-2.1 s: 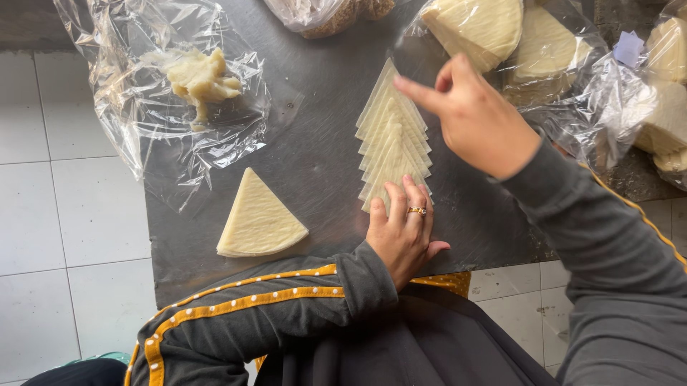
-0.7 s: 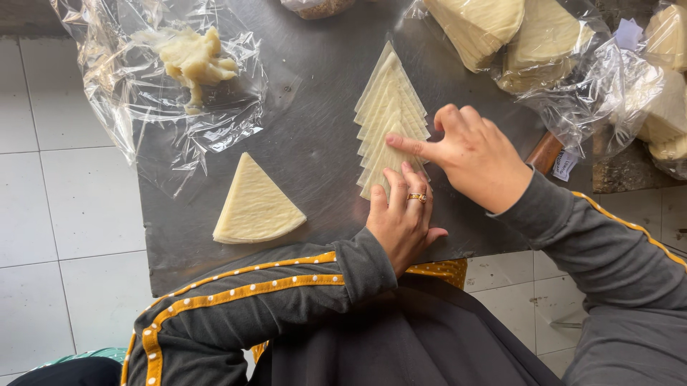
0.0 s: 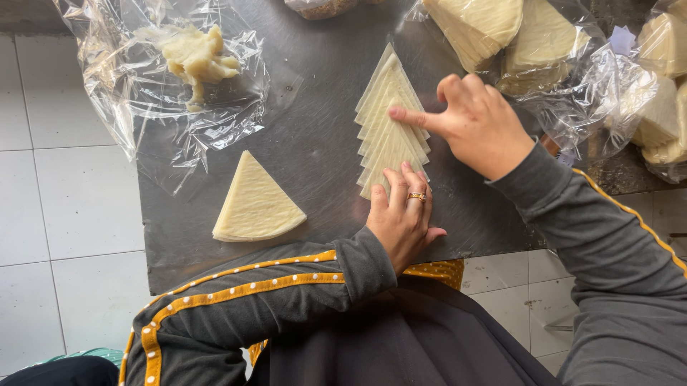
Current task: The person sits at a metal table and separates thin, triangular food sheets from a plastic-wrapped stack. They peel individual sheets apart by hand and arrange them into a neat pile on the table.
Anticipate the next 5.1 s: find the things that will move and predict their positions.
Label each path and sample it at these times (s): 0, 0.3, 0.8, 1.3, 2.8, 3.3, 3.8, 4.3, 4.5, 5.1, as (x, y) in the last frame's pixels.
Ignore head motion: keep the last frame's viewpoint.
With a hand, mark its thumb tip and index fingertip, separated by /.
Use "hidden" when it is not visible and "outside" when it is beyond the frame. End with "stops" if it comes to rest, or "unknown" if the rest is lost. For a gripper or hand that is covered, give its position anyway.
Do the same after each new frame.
small white printed paper label: (566, 158) (566, 158) (566, 158) (566, 158) (566, 158) (566, 158) (566, 158) (566, 158) (547, 156) (489, 237)
left hand: (441, 230)/(417, 171) (443, 228)/(418, 170) (444, 227)/(417, 171) (442, 226)/(416, 171) (446, 226)/(418, 170) (444, 224)/(420, 169) (444, 226)/(417, 190) (428, 201)/(405, 194) (397, 175)/(380, 179) (486, 228)/(504, 196)
right hand: (448, 112)/(392, 112) (447, 72)/(390, 66) (436, 54)/(399, 28) (415, 58)/(407, 54) (437, 45)/(404, 29) (452, 46)/(419, 26) (520, 196)/(511, 157) (562, 191)/(573, 176) (555, 160)/(571, 151) (495, 214)/(629, 172)

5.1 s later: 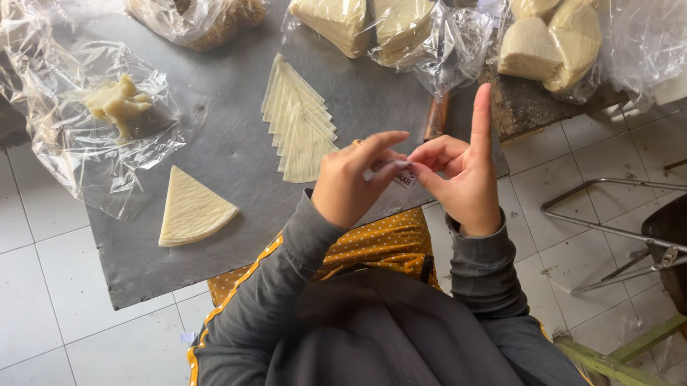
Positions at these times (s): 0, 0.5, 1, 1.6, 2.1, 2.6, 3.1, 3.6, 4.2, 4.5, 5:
small white printed paper label: (401, 173) (361, 165) (333, 160) (270, 103) outside outside outside (319, 73) (346, 158) (340, 155) (334, 154)
left hand: (398, 167)/(397, 134) (343, 159)/(344, 149) (321, 153)/(322, 147) (264, 104)/(276, 95) (266, 94)/(272, 96) (267, 94)/(273, 97) (265, 95)/(272, 98) (265, 99)/(269, 99) (263, 106)/(267, 107) stops
right hand: (414, 161)/(495, 91) (375, 166)/(449, 109) (345, 174)/(387, 97) (297, 100)/(271, 13) outside outside outside (335, 72)/outside (368, 152)/(370, 102) (363, 152)/(360, 108) (357, 154)/(355, 110)

